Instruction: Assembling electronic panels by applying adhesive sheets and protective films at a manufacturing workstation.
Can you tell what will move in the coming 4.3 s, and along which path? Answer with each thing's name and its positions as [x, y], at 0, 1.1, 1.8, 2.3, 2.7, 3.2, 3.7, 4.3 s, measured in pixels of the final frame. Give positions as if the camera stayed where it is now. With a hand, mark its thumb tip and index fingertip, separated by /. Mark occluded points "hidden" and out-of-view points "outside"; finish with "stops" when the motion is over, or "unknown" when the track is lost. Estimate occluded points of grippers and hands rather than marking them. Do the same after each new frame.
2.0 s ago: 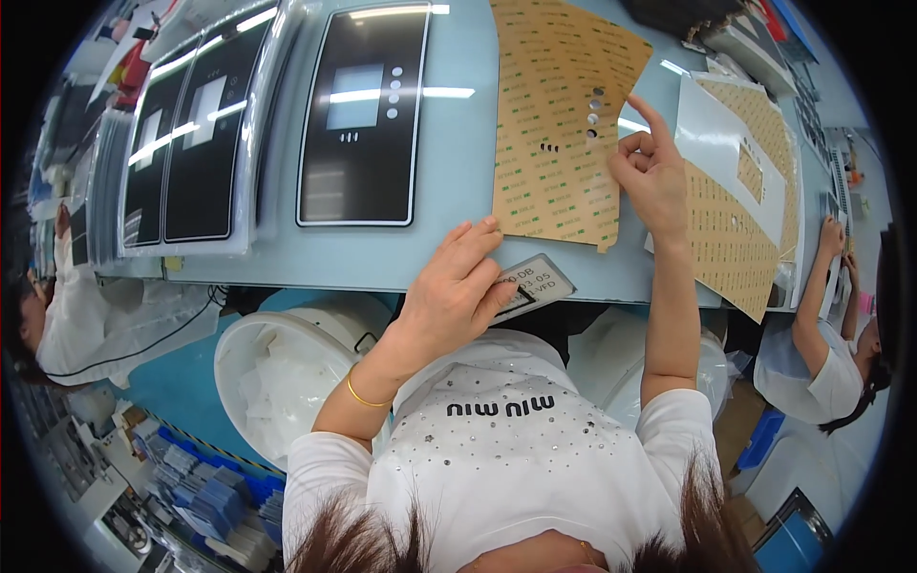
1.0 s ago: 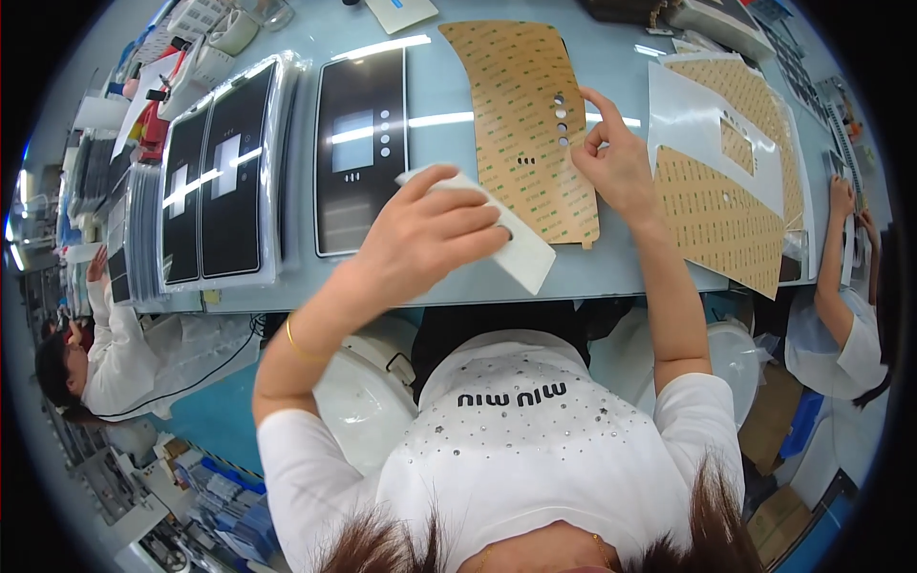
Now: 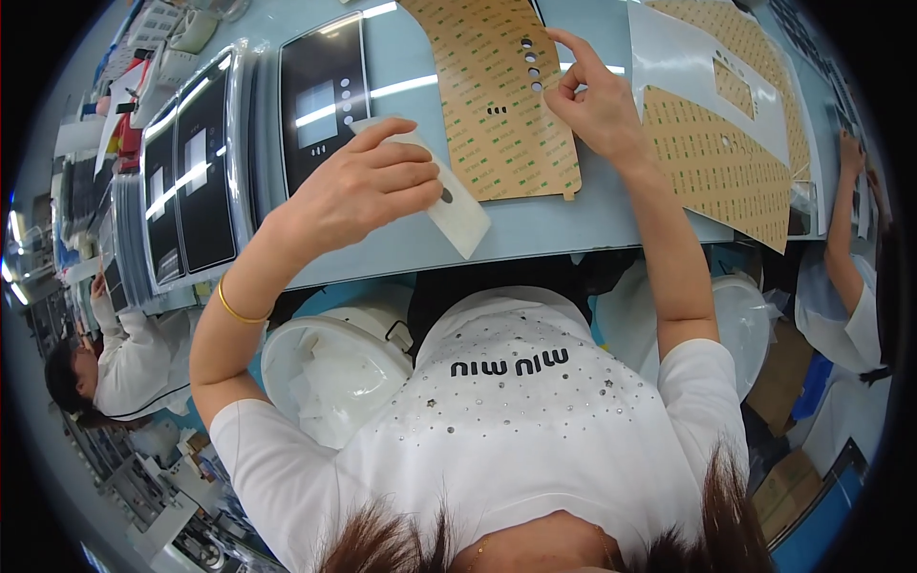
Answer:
white scraper card with printed label: [437, 193] [554, 102] [482, 65] [479, 140] [540, 101] outside [500, 102] [530, 59]
black panel with tan adhesive backing: [499, 89] [493, 69] [500, 80] [500, 86] [497, 82] [502, 87] stops
left hand: [411, 193]/[428, 187] [528, 121]/[533, 113] [439, 54]/[463, 47] [443, 144]/[460, 136] [507, 116]/[515, 106] outside [452, 97]/[486, 91] [499, 70]/[506, 62]
right hand: [554, 94]/[550, 34] [560, 8]/[552, 24] [563, 14]/[558, 39] [554, 23]/[554, 42] [557, 25]/[553, 35] [599, 14]/outside [595, 18]/outside [592, 16]/outside

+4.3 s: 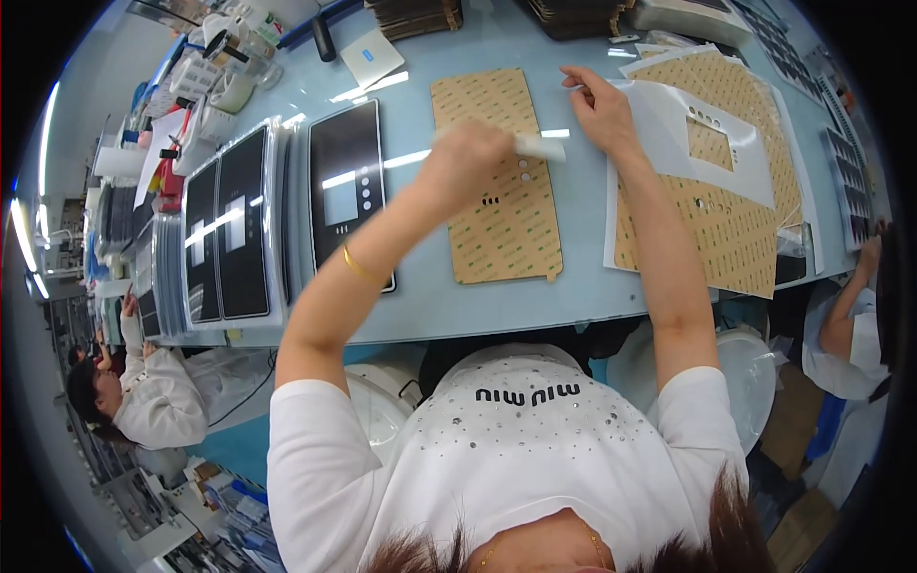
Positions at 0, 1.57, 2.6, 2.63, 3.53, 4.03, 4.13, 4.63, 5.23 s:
white scraper card with printed label: [519, 146] [435, 283] [294, 308] [290, 304] [269, 368] [324, 377] [320, 396] [334, 401] [420, 424]
black panel with tan adhesive backing: [497, 175] [473, 155] [408, 165] [410, 166] [428, 218] [448, 220] [451, 230] [454, 338] [489, 383]
left hand: [493, 158]/[498, 151] [422, 192]/[415, 160] [216, 215]/[225, 139] [218, 209]/[225, 138] [264, 225]/[245, 142] [265, 253]/[218, 230] [251, 267]/[208, 240] [343, 248]/[347, 250] [443, 311]/[440, 304]
right hand: [578, 93]/[565, 69] [520, 25]/[528, 9] [559, 145]/[537, 144] [556, 147]/[537, 148] [515, 280]/[480, 311] [522, 277]/[498, 314] [519, 287]/[513, 324] [513, 183]/[468, 169] [478, 354]/[426, 297]

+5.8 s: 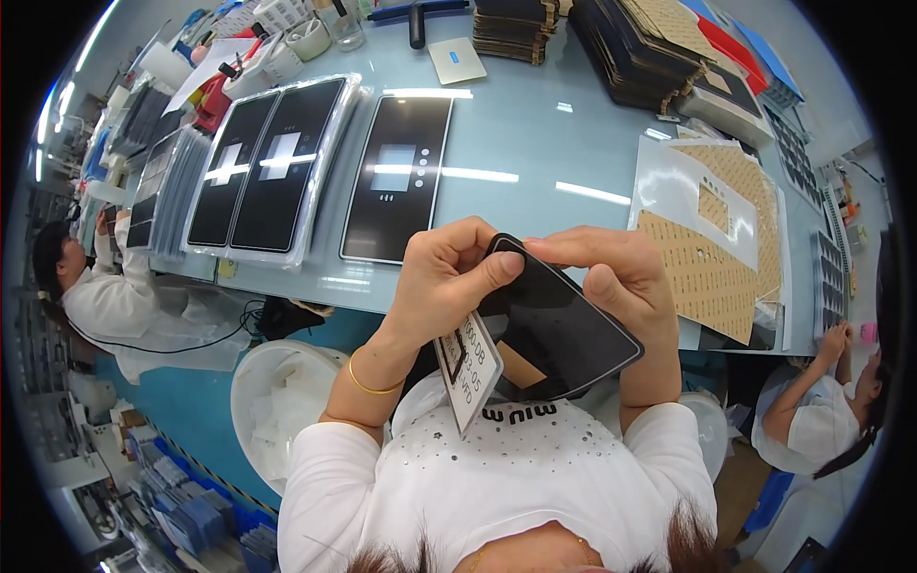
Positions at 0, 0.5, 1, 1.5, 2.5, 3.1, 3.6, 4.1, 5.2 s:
white scraper card with printed label: [467, 367] [488, 360] [485, 342] [487, 340] [505, 333] [541, 364] [519, 333] [470, 317] [446, 352]
black panel with tan adhesive backing: [549, 327] [579, 314] [570, 304] [566, 301] [572, 304] [641, 333] [600, 307] [535, 283] [518, 273]
left hand: [520, 258]/[507, 267] [537, 253]/[521, 260] [523, 236]/[510, 247] [518, 234]/[507, 246] [535, 232]/[521, 244] [600, 265]/[585, 267] [562, 236]/[548, 247] [487, 217]/[480, 232] [445, 242]/[432, 228]
right hand: [586, 284]/[537, 249] [625, 275]/[566, 250] [647, 297]/[585, 245] [634, 297]/[606, 259] [616, 276]/[615, 260] [594, 202]/[534, 156] [675, 282]/[663, 290] [637, 283]/[638, 265] [611, 258]/[614, 250]

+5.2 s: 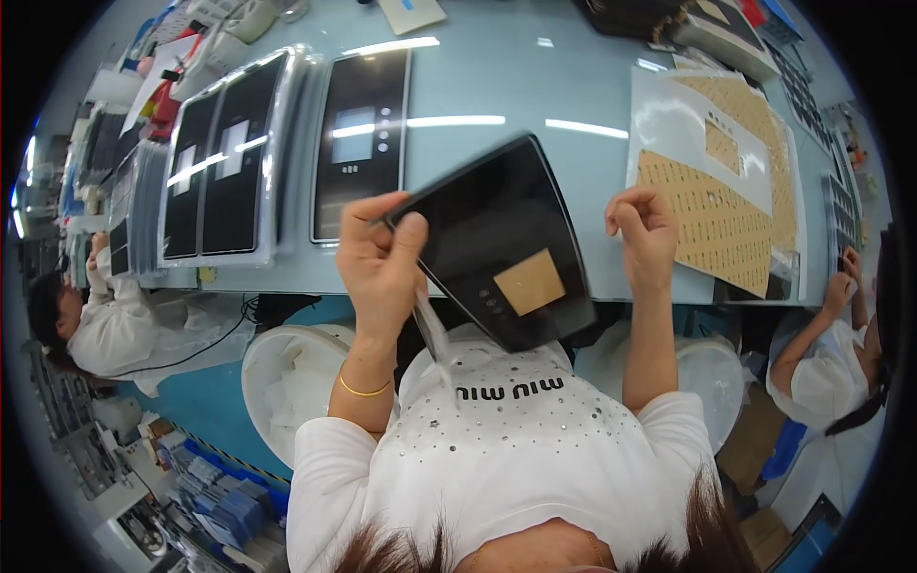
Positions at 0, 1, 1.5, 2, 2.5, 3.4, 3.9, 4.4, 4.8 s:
white scraper card with printed label: [434, 338] [319, 293] [355, 278] [369, 293] [396, 262] [504, 343] [505, 363] [294, 425] [375, 443]
black panel with tan adhesive backing: [504, 244] outside hidden outside outside stops
black panel with clear window: [361, 140] [361, 140] [368, 138] [373, 139] [414, 116] [416, 125] stops
tan adhesive sheet with green print: [708, 221] [708, 221] [708, 221] [708, 221] [708, 221] [661, 267] [471, 134] [454, 97] [472, 29]
white release liner with cutouts: [699, 158] [699, 158] [699, 158] [699, 158] [699, 158] [658, 203] [386, 74] [252, 271] [272, 449]
left hand: [417, 214]/[401, 199] [299, 194]/[312, 181] [333, 220]/[308, 192] [358, 235]/[337, 208] [411, 206]/[402, 174] [570, 256]/[564, 271] [528, 282]/[532, 278] [269, 376]/[282, 381] [373, 443]/[385, 447]
right hand: [615, 211]/[617, 200] [732, 96]/[721, 99] [761, 5]/[761, 1] outside [661, 179]/[653, 123] [588, 288]/[595, 253] [580, 273]/[563, 257] outside outside

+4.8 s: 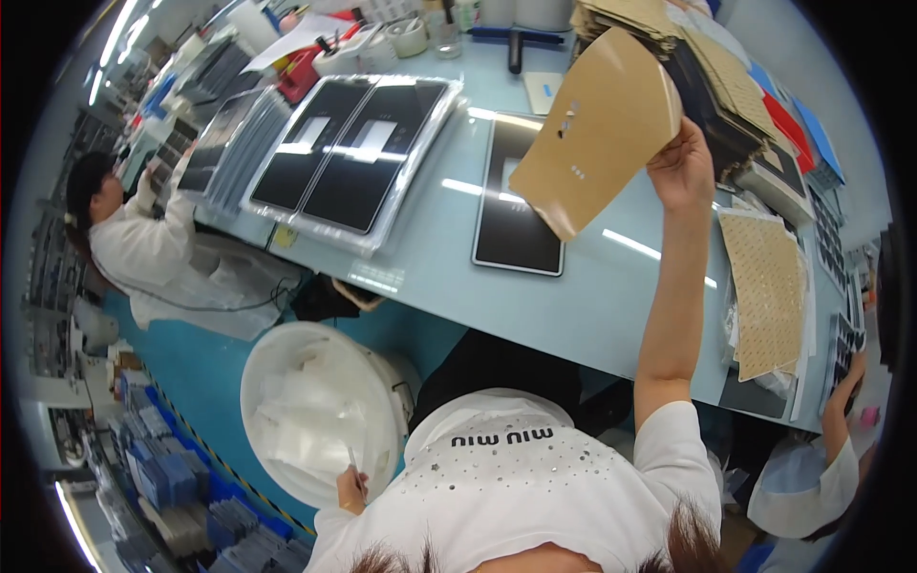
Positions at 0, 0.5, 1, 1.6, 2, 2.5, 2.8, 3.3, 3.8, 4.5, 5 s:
white scraper card with printed label: [354, 467] [579, 296] [566, 255] [486, 224] [464, 194] [461, 261] [479, 294] [504, 363] [539, 363] [535, 349] [535, 352]
black panel with clear window: [516, 198] [516, 198] [516, 198] [516, 198] [516, 198] [528, 189] [574, 226] [581, 234] hidden hidden hidden
tan adhesive sheet with green print: [599, 135] [615, 124] [627, 132] [604, 99] [596, 121] [698, 141] [707, 198] [628, 215] [598, 232] [595, 235] [589, 238]
left hand: [353, 467]/[363, 474] [595, 225]/[588, 198] [572, 119]/[571, 105] [525, 153]/[524, 112] [534, 148]/[523, 121] [497, 231]/[488, 180] [533, 295]/[549, 246] [549, 336]/[551, 286] [521, 360]/[515, 353] [526, 341]/[517, 336] [526, 342]/[516, 336]
right hand: [682, 122]/[671, 109] [696, 148]/[679, 120] [728, 171]/[720, 115] [670, 142]/[705, 95] [651, 143]/[702, 83] [731, 174]/[783, 153] [721, 221]/[762, 200] [654, 236]/[688, 195] [631, 247]/[661, 202] stops

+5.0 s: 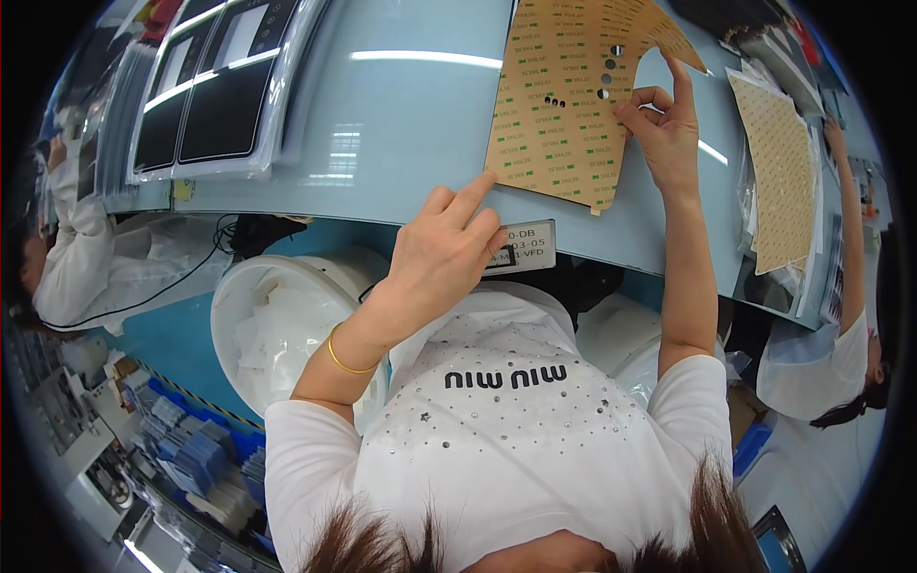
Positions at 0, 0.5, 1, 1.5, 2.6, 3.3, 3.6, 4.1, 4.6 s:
white scraper card with printed label: [510, 249] [513, 250] [511, 233] [515, 116] [523, 148] [542, 173] [565, 45] [549, 57] outside
left hand: [495, 236]/[480, 232] [501, 234]/[483, 230] [509, 191]/[492, 185] [482, 99]/[505, 98] [498, 163]/[527, 157] [551, 205]/[559, 197] [570, 76]/[576, 72] [558, 89]/[565, 78] [563, 3]/[571, 1]
right hand: [619, 104]/[654, 52] [619, 106]/[650, 50] [616, 105]/[640, 44] [613, 106]/[633, 43] [615, 97]/[626, 36] [625, 90]/[618, 39] [633, 43]/[618, 31] [635, 53]/[615, 38] [657, 45]/[652, 20]

